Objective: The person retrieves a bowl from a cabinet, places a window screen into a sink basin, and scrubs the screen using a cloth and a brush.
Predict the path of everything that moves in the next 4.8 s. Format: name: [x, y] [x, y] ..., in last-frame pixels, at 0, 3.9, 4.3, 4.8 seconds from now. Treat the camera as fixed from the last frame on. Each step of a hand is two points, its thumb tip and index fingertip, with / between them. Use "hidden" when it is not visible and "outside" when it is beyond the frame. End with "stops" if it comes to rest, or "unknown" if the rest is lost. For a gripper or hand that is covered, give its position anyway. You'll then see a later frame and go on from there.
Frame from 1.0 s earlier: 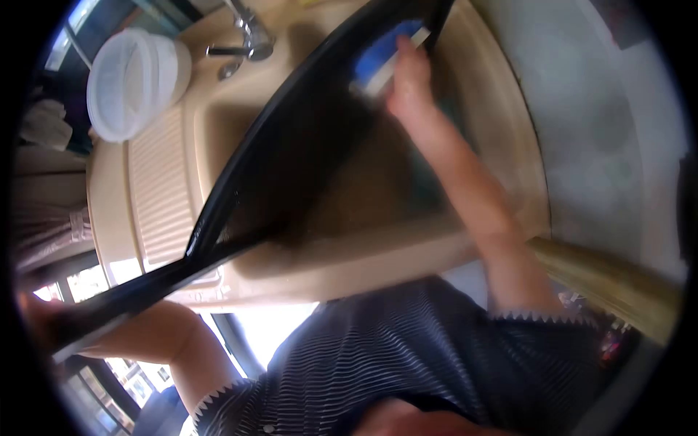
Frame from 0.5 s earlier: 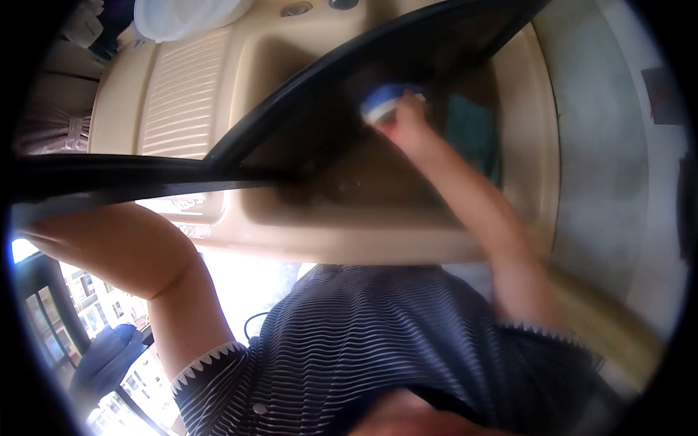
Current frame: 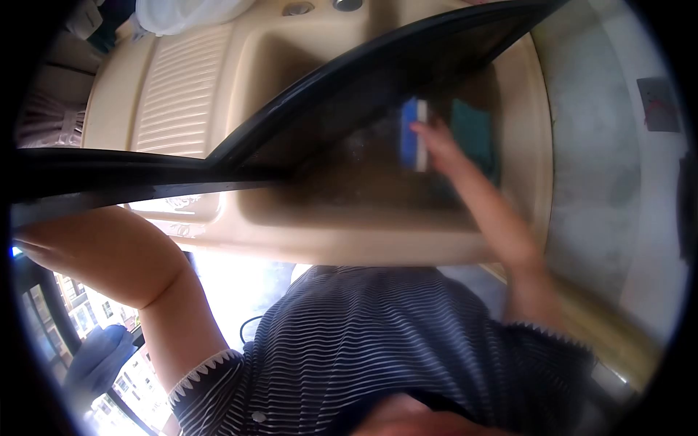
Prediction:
black-framed window screen: [305, 120] outside [398, 352] [378, 237]
blue and white scrub brush: [414, 134] outside [395, 434] [505, 300]

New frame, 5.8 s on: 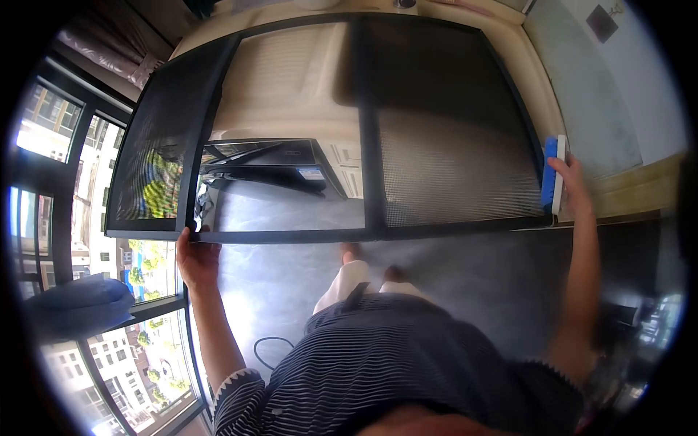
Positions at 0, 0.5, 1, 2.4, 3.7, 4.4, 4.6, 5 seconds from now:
black-framed window screen: [365, 131] [362, 131] [371, 155] outside outside outside outside [406, 23]
blue and white scrub brush: [554, 174] [550, 187] [569, 230] [424, 58] [458, 100] outside [475, 1] [477, 62]
left hand: [182, 233]/[190, 227] [160, 224]/[163, 215] [89, 290]/[97, 282] unknown
right hand: [550, 160]/[549, 158] [550, 171]/[547, 172] [574, 216]/[564, 213] [433, 44]/[425, 49] [452, 81]/[452, 87] outside outside [474, 44]/[475, 48]

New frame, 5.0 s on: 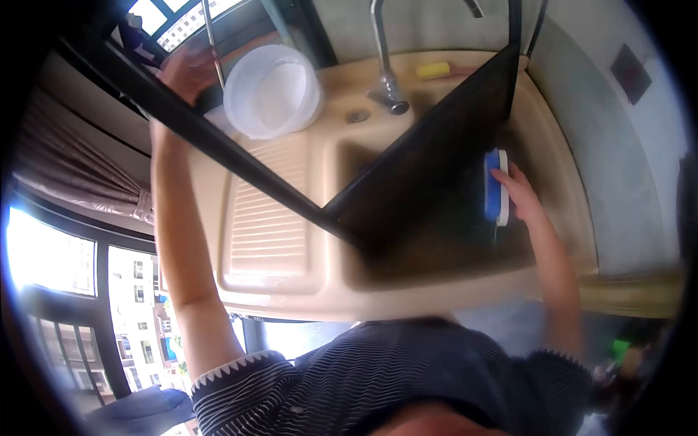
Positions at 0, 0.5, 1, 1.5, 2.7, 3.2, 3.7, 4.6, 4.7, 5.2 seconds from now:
black-framed window screen: [414, 163] [414, 163] [414, 163] [414, 163] [404, 163] [418, 152] [418, 151] [406, 165] [356, 189] [359, 205]
blue and white scrub brush: [496, 187] [487, 213] [487, 194] [476, 184] [454, 109] [509, 64] [510, 57] [340, 211] [387, 168] [405, 146]
left hand: [184, 55]/[198, 45] [298, 99]/[297, 92] [207, 151]/[219, 145] [397, 167]/[414, 167] [319, 196]/[311, 165] [318, 200]/[308, 183] [315, 201]/[305, 183] [314, 189]/[305, 171] [316, 189]/[307, 173] [256, 174]/[329, 166]
right hand: [493, 169]/[493, 159] [488, 196]/[484, 190] [499, 175]/[479, 176] [493, 160]/[471, 161] [454, 104]/[493, 91] [493, 64]/[520, 58] [498, 58]/[527, 54] [341, 213]/[391, 181] [381, 170]/[434, 144] [387, 145]/[436, 123]

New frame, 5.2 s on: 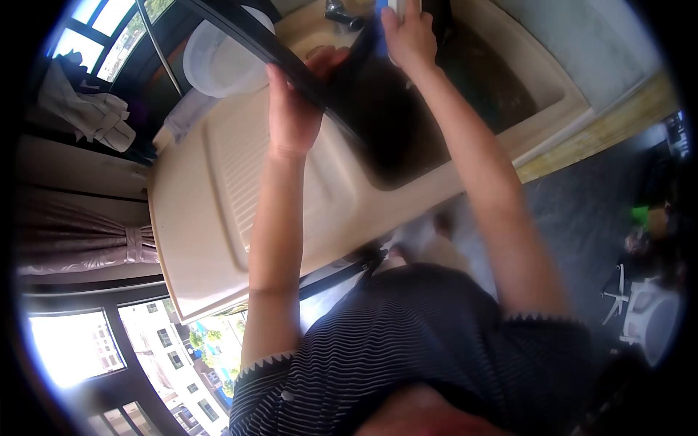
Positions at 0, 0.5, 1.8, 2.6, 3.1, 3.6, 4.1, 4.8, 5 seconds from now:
black-framed window screen: [365, 93] [401, 34] [397, 49] [399, 37] [400, 38] [398, 46] [392, 50] [386, 31] [381, 57]
blue and white scrub brush: [388, 22] [356, 57] outside outside [431, 19] [418, 33] [416, 71] [389, 88] [410, 31]
left hand: [260, 65]/[330, 48] [267, 69]/[321, 51] [351, 90]/[337, 57] [354, 93]/[341, 65] [358, 88]/[341, 62] [355, 90]/[340, 63] stops
right hand: [373, 24]/outside [353, 63]/[392, 26] outside outside [430, 6]/[449, 2] [421, 23]/[440, 18] [417, 58]/[436, 54] [401, 63]/[423, 59] [414, 16]/[431, 17]

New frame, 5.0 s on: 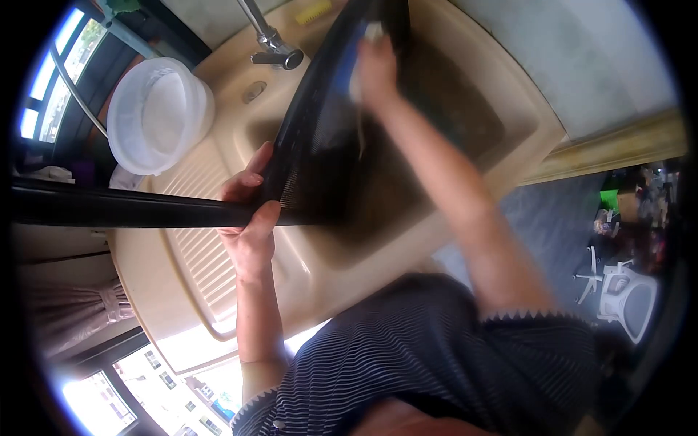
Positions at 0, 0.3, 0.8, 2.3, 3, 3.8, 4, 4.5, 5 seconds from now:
black-framed window screen: [316, 120] [312, 101] [312, 117] [318, 136] [326, 129] [308, 131] stops
blue and white scrub brush: [356, 63] [330, 152] [343, 115] [369, 106] [411, 135] [405, 141] [405, 139] [408, 134] [412, 132]
left hand: [278, 207]/[257, 177] [279, 208]/[262, 180] [284, 203]/[261, 183] [287, 206]/[265, 182] [283, 215]/[251, 154] [186, 115]/[192, 116] [157, 109]/[167, 112] [179, 263]/[192, 257] [411, 107]/[406, 106]
right hand: [360, 46]/[382, 40] [335, 125]/[367, 96] [352, 78]/[382, 58] [366, 98]/[378, 95] [426, 110]/[391, 114] [419, 117]/[389, 122] [419, 117]/[391, 117] [417, 109]/[393, 114] [413, 104]/[395, 106]

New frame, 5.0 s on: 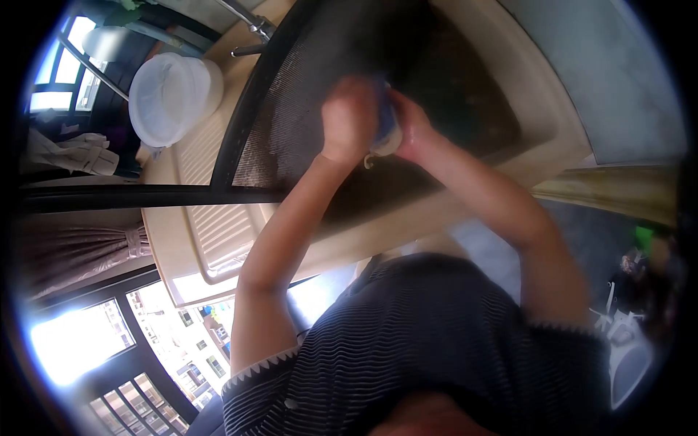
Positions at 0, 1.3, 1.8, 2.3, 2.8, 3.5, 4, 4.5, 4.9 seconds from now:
black-framed window screen: [294, 104] [294, 104] [294, 104] [294, 104] [294, 104] [294, 104] [282, 112] [270, 103] [286, 104]
blue and white scrub brush: [385, 118] [370, 126] [352, 131] [305, 129] [292, 158] [296, 134] [276, 94] [278, 128] [288, 154]
left hand: [369, 93]/[370, 91] [349, 114]/[359, 112] [331, 125]/[342, 122] [287, 169]/[276, 144] [268, 203]/[252, 170] [212, 219]/[204, 194] [239, 185]/[238, 164] [236, 186]/[236, 158] [233, 194]/[239, 168]
right hand: [389, 87]/[366, 89] [437, 86]/[438, 90] [377, 98]/[366, 115] [295, 141]/[317, 103] [284, 135]/[299, 101] [289, 131]/[311, 101] [271, 98]/[306, 74] [271, 131]/[312, 103] [285, 156]/[320, 134]

